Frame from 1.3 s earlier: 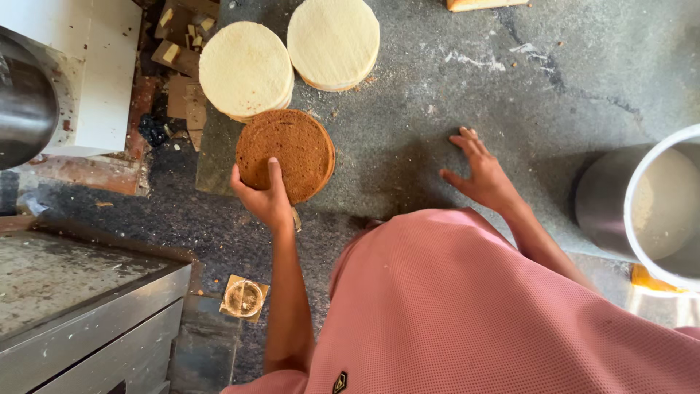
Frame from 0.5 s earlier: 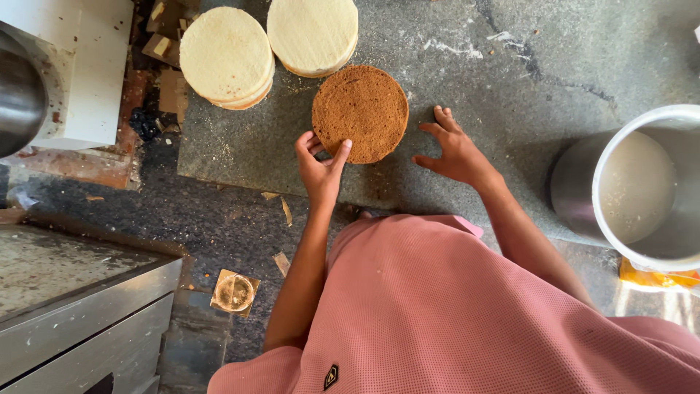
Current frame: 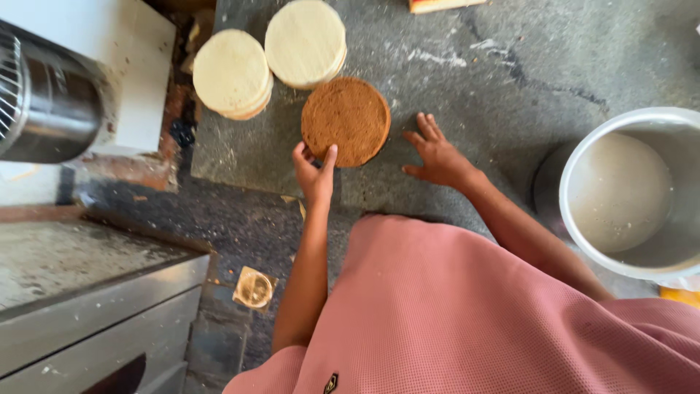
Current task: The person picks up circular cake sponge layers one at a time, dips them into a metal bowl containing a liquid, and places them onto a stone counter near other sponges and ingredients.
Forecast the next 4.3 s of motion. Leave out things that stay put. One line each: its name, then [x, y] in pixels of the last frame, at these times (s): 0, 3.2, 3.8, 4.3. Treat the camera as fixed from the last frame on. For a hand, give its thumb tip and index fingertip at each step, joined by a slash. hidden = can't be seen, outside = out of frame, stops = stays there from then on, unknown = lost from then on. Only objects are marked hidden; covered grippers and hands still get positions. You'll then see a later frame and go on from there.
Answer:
brown chocolate sponge stack: [346, 121] [322, 152] [334, 159] [307, 137]
left hand: [335, 146]/[304, 139] [284, 161]/[273, 154] [298, 167]/[287, 162] [350, 161]/[328, 145]
right hand: [405, 170]/[406, 130] outside [440, 182]/[455, 157] [510, 240]/[531, 214]

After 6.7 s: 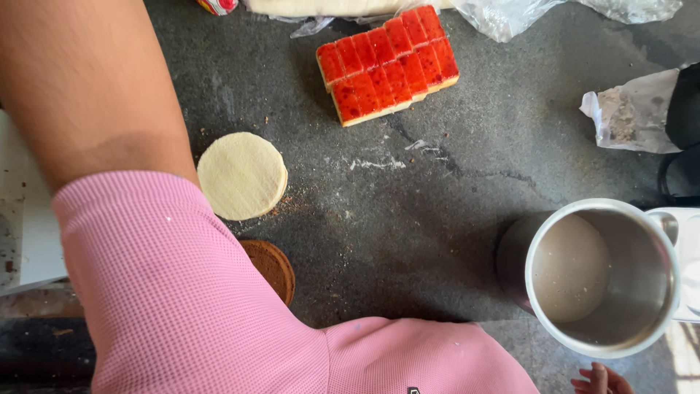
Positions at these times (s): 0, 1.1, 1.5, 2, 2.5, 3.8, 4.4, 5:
white plastic bucket of cream: hidden hidden hidden outside outside [458, 362] [443, 324] [423, 292]
left hand: [192, 1]/outside [694, 335]/outside outside outside outside outside [439, 367]/[399, 343] [398, 337]/[367, 313]
right hand: [596, 345]/[592, 355] outside outside outside outside outside/[564, 364] [486, 369]/[479, 351] outside/[504, 391]

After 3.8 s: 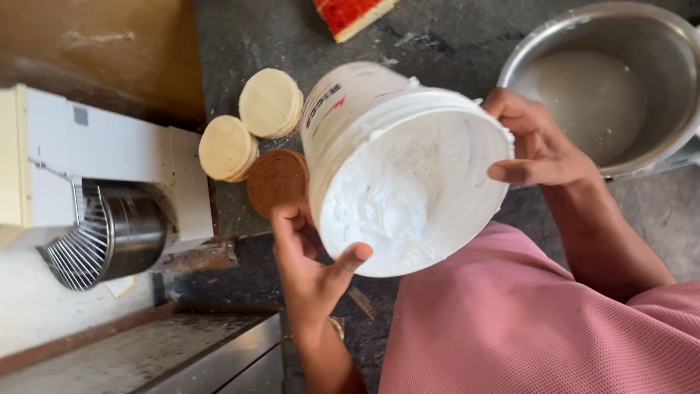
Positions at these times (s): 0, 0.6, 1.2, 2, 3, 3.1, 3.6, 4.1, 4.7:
brown chocolate sponge stack: [277, 183] [277, 183] [277, 183] [277, 183] [256, 197] [260, 198] [301, 184] [357, 152] [357, 152]
white plastic bucket of cream: [402, 170] [416, 171] [412, 152] [411, 95] outside stops
pale round sponge layer: [225, 147] [225, 147] [225, 147] [225, 147] [225, 147] [225, 147] [225, 147] [225, 147] [234, 160]
left hand: [366, 249]/[318, 207] [386, 175]/[361, 173] [350, 158]/[340, 161] [372, 108]/[359, 116] [245, 202]/[230, 213] [252, 206]/[234, 216] [291, 197]/[265, 200] [303, 164]/[277, 169] [224, 155]/[206, 163]
right hand: [498, 171]/[487, 136] [440, 180]/[432, 167] [416, 170]/[401, 144] [472, 200]/[475, 143] [403, 145]/[396, 112] [379, 154]/[367, 122] [342, 178]/[328, 151] [351, 178]/[342, 151] [396, 171]/[391, 145]

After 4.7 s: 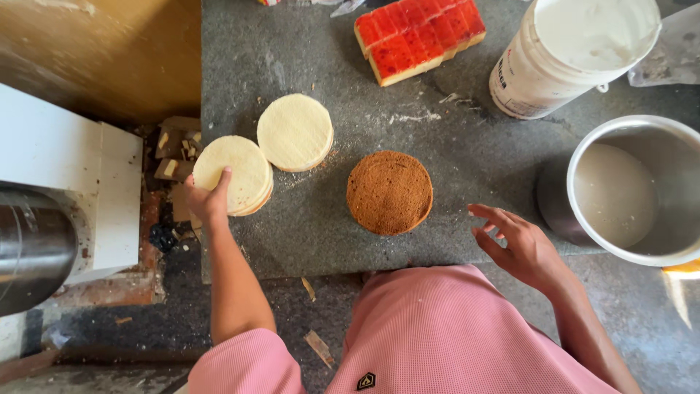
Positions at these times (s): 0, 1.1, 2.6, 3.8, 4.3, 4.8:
brown chocolate sponge stack: [389, 193] [427, 185] [450, 175] [467, 190] stops
pale round sponge stack: [295, 132] [355, 127] [388, 132] stops
pale round sponge layer: [232, 174] [288, 180] [346, 188] outside [573, 200] [672, 203]
left hand: [229, 168]/[199, 172] [351, 123]/[325, 112] [336, 201]/[302, 200] [455, 202]/[453, 196] [515, 210]/[510, 204] [623, 201]/[616, 206]
right hand: [475, 237]/[470, 209] [395, 231]/[379, 216] [453, 208]/[457, 178] outside [610, 198]/[623, 190] outside

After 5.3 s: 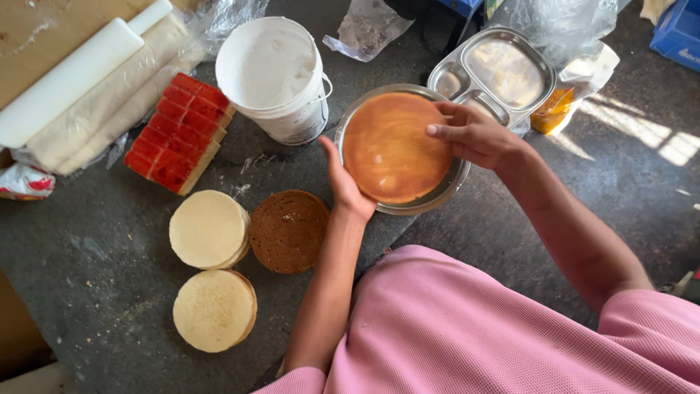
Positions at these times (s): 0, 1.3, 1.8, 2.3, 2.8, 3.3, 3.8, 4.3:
pale round sponge layer: [396, 147] [383, 125] [371, 158] [341, 175] [378, 159] [380, 158] [279, 227] [358, 168]
left hand: [318, 142]/[361, 128] [335, 155]/[373, 159] [297, 152]/[351, 130] [265, 187]/[311, 154] [300, 150]/[355, 131] [304, 150]/[355, 127] [196, 248]/[248, 206] [303, 142]/[339, 134]
right hand: [425, 132]/[418, 106] [401, 134]/[393, 116] [431, 117]/[427, 123] [391, 144]/[399, 152] [351, 157]/[383, 169] [380, 109]/[376, 118] [392, 166]/[387, 170] [380, 105]/[365, 125]

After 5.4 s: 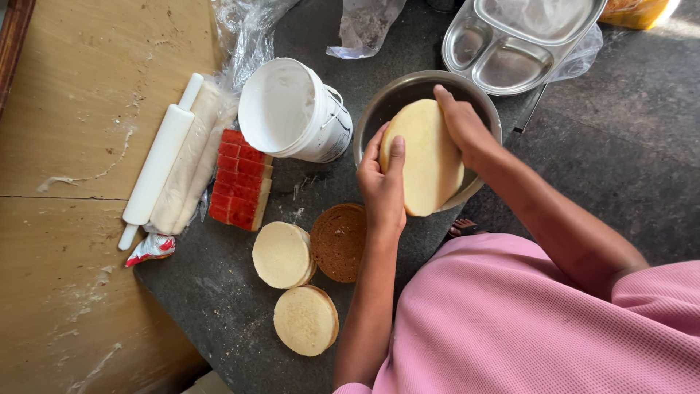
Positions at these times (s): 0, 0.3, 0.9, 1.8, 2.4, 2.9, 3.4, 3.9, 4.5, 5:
pale round sponge layer: [423, 156] [424, 146] [430, 148] [272, 273] [222, 333] [222, 322] stops
pale round sponge layer: [304, 321] [304, 321] [304, 321] [304, 321] [304, 321] [304, 321] [310, 316] [314, 280] [392, 206] [417, 141]
left hand: [397, 139]/[392, 123] [416, 138]/[409, 130] [442, 146]/[422, 128] [246, 274]/[249, 262] [207, 324]/[199, 319] [239, 325]/[243, 330] [292, 332]/[284, 337] [267, 317]/[260, 298] [367, 235]/[343, 208] [346, 234]/[328, 223]
right hand: [443, 80]/[424, 106] [459, 64]/[439, 94] [454, 89]/[432, 106] [428, 124]/[433, 124] [371, 158]/[372, 150] [345, 197]/[332, 189] [324, 232]/[312, 227] [306, 287]/[304, 261] [396, 214]/[382, 176] [409, 136]/[395, 129]

